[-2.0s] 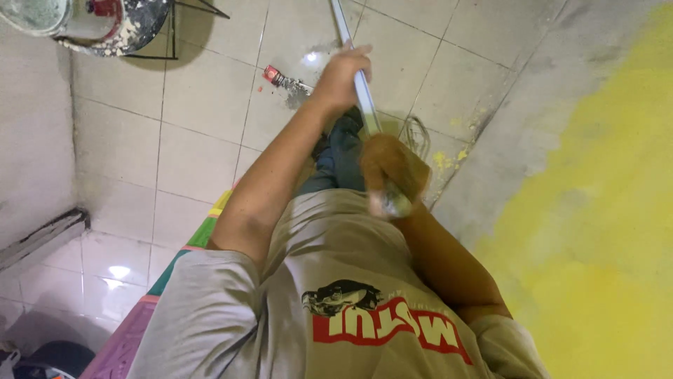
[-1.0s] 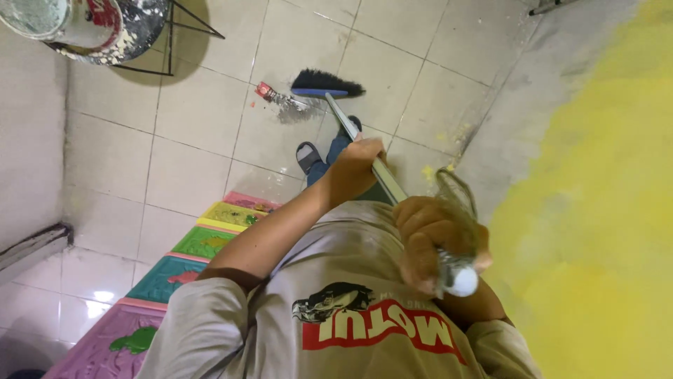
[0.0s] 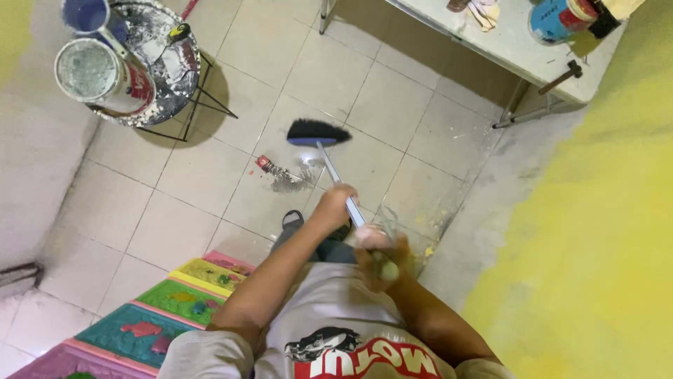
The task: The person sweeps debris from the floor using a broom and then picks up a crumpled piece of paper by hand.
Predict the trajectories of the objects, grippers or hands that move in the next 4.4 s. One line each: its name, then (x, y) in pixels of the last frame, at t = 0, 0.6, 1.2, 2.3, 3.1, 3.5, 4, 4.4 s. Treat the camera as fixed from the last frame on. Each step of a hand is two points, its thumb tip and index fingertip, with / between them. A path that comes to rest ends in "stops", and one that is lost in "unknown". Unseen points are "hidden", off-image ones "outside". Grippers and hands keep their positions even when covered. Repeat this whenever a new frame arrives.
broom with blue head and black bristles: (339, 187) (325, 173) (300, 189) (291, 198) (342, 188) (396, 183) (424, 199) (447, 197)
left hand: (353, 201)/(353, 199) (347, 195)/(352, 189) (315, 200)/(319, 198) (303, 217)/(311, 214) (331, 205)/(343, 196) (370, 192)/(383, 188) (391, 207)/(406, 206) (412, 208)/(426, 206)
right hand: (362, 236)/(367, 243) (332, 230)/(339, 239) (309, 236)/(313, 235) (283, 252)/(285, 260) (326, 257)/(335, 268) (388, 257)/(393, 267) (446, 265)/(446, 264) (463, 228)/(459, 233)

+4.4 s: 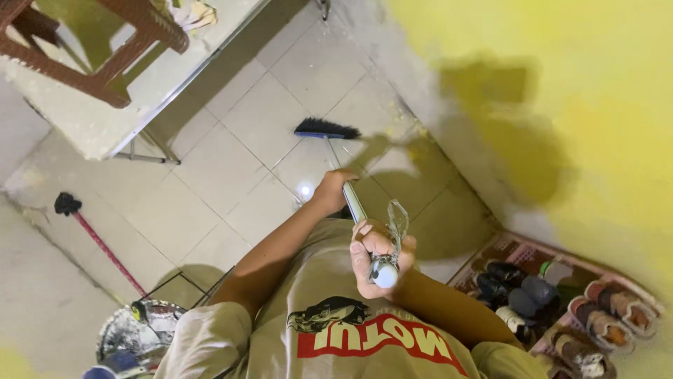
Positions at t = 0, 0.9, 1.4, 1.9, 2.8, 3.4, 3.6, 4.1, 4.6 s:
broom with blue head and black bristles: (345, 183) (390, 145) (410, 127) (391, 90) (414, 125) (408, 141) (417, 130) (410, 150) (420, 142)
left hand: (353, 192)/(357, 177) (380, 168)/(389, 160) (387, 151)/(401, 143) (379, 117)/(387, 113) (397, 156)/(406, 149) (387, 171)/(396, 168) (393, 160)/(404, 155) (387, 181)/(395, 179) (401, 162)/(408, 159)
right hand: (361, 237)/(363, 244) (415, 213)/(419, 215) (433, 179)/(433, 187) (386, 127)/(380, 135) (416, 184)/(409, 187) (407, 196)/(408, 203) (406, 191)/(406, 196) (411, 205)/(411, 208) (427, 182)/(427, 187)

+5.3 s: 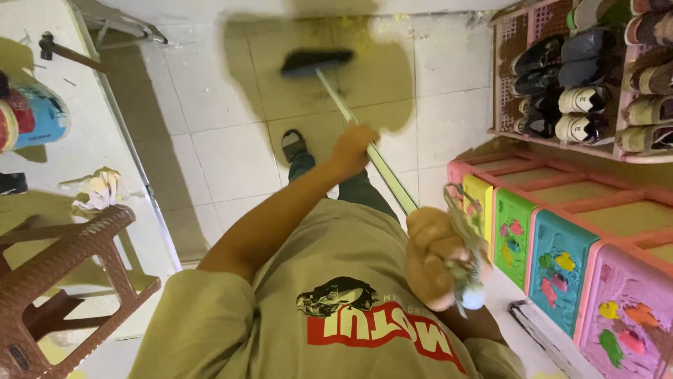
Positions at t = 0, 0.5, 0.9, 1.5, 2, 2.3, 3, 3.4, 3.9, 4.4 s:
broom with blue head and black bristles: (363, 137) (365, 139) (352, 145) (314, 139) (363, 160) (339, 154) (344, 172) (307, 194) (255, 202) (254, 179)
left hand: (372, 150)/(376, 141) (370, 148)/(374, 144) (364, 154)/(368, 144) (333, 142)/(330, 134) (375, 157)/(374, 146) (351, 140)/(346, 124) (366, 161)/(364, 154) (335, 176)/(334, 166) (295, 172)/(291, 163) (293, 153)/(289, 140)
right hand: (419, 257)/(428, 256) (411, 218)/(417, 221) (412, 274)/(415, 274) (357, 219)/(360, 221) (451, 268)/(454, 266) (400, 243)/(406, 245) (390, 247)/(406, 256) (364, 296)/(375, 300) (275, 313)/(295, 294) (322, 260)/(339, 245)

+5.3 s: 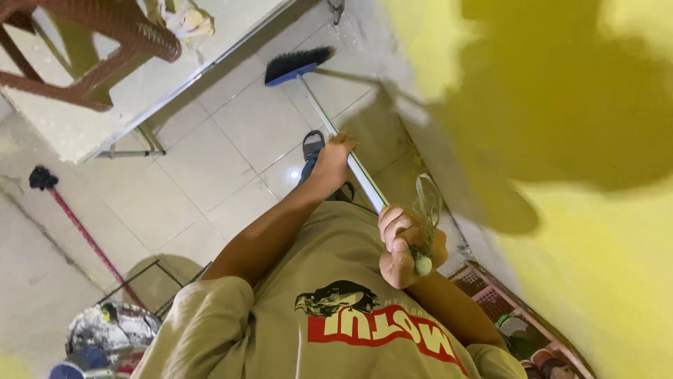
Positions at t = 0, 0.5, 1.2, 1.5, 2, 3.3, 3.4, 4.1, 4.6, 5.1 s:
broom with blue head and black bristles: (343, 147) (319, 80) (327, 46) (369, 64) (395, 68) (399, 42) (397, 40) (390, 105) (369, 81) (391, 166)
left hand: (344, 159)/(358, 140) (335, 107)/(342, 93) (334, 78)/(343, 68) (369, 98)/(376, 92) (390, 102)/(405, 96) (392, 80)/(396, 75) (390, 79)/(393, 75) (399, 137)/(397, 136) (372, 116)/(384, 102) (378, 174)/(387, 170)
right hand: (396, 237)/(402, 249) (352, 143)/(355, 151) (355, 76)/(364, 78) (426, 92)/(431, 83) (467, 128)/(471, 133) (466, 56)/(471, 55) (464, 44)/(467, 43) (488, 131)/(485, 146) (405, 119)/(404, 133) (437, 222)/(442, 241)

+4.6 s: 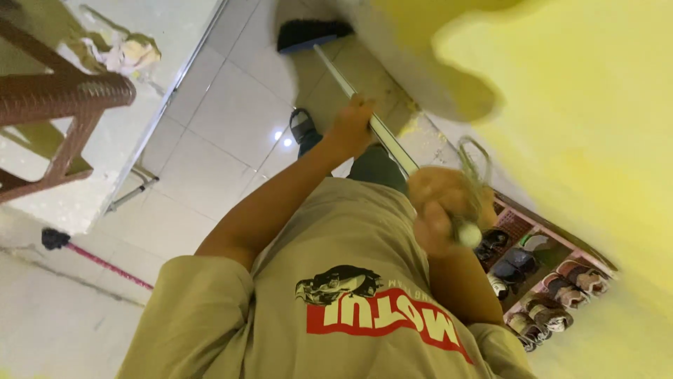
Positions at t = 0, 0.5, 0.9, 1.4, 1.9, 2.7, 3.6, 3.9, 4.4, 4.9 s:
broom with blue head and black bristles: (366, 112) (406, 180) (448, 255) (431, 236) (417, 266) (417, 245) (443, 331) (434, 287) (411, 321) (421, 308)
left hand: (369, 122)/(378, 104) (387, 168)/(394, 160) (425, 231)/(429, 224) (408, 216)/(412, 211) (403, 249)/(402, 245) (398, 227)/(405, 226) (410, 300)/(419, 301) (409, 263)/(413, 258) (387, 295)/(390, 295) (395, 281)/(403, 280)
right hand: (436, 204)/(436, 211) (481, 269)/(487, 280) (535, 361)/(533, 365) (498, 346)/(500, 349) (475, 370)/outside (434, 352)/(435, 359) outside outside outside outside

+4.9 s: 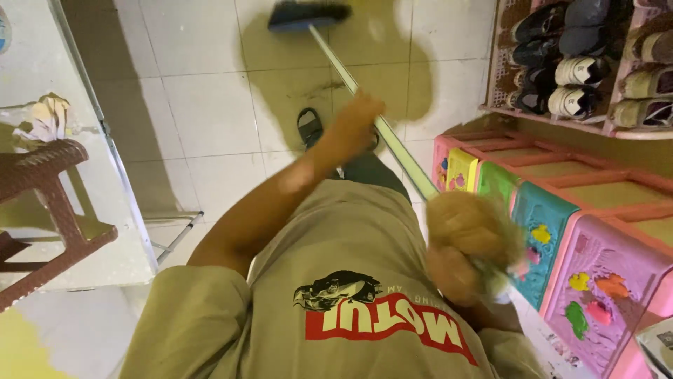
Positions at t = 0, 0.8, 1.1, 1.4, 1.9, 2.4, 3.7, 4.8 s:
broom with blue head and black bristles: (371, 114) (435, 192) (448, 201) (395, 172) (365, 224) (370, 221) (382, 280) (441, 307)
left hand: (371, 125)/(376, 116) (419, 185)/(428, 174) (431, 190)/(436, 183) (382, 154)/(382, 151) (367, 213)/(369, 212) (371, 206)/(379, 209) (384, 251)/(389, 248) (437, 290)/(443, 284)
right hand: (449, 254)/(451, 246) (522, 288)/(539, 290) (542, 324)/(549, 325) (450, 271)/(459, 272) (420, 319)/(423, 319) outside outside outside

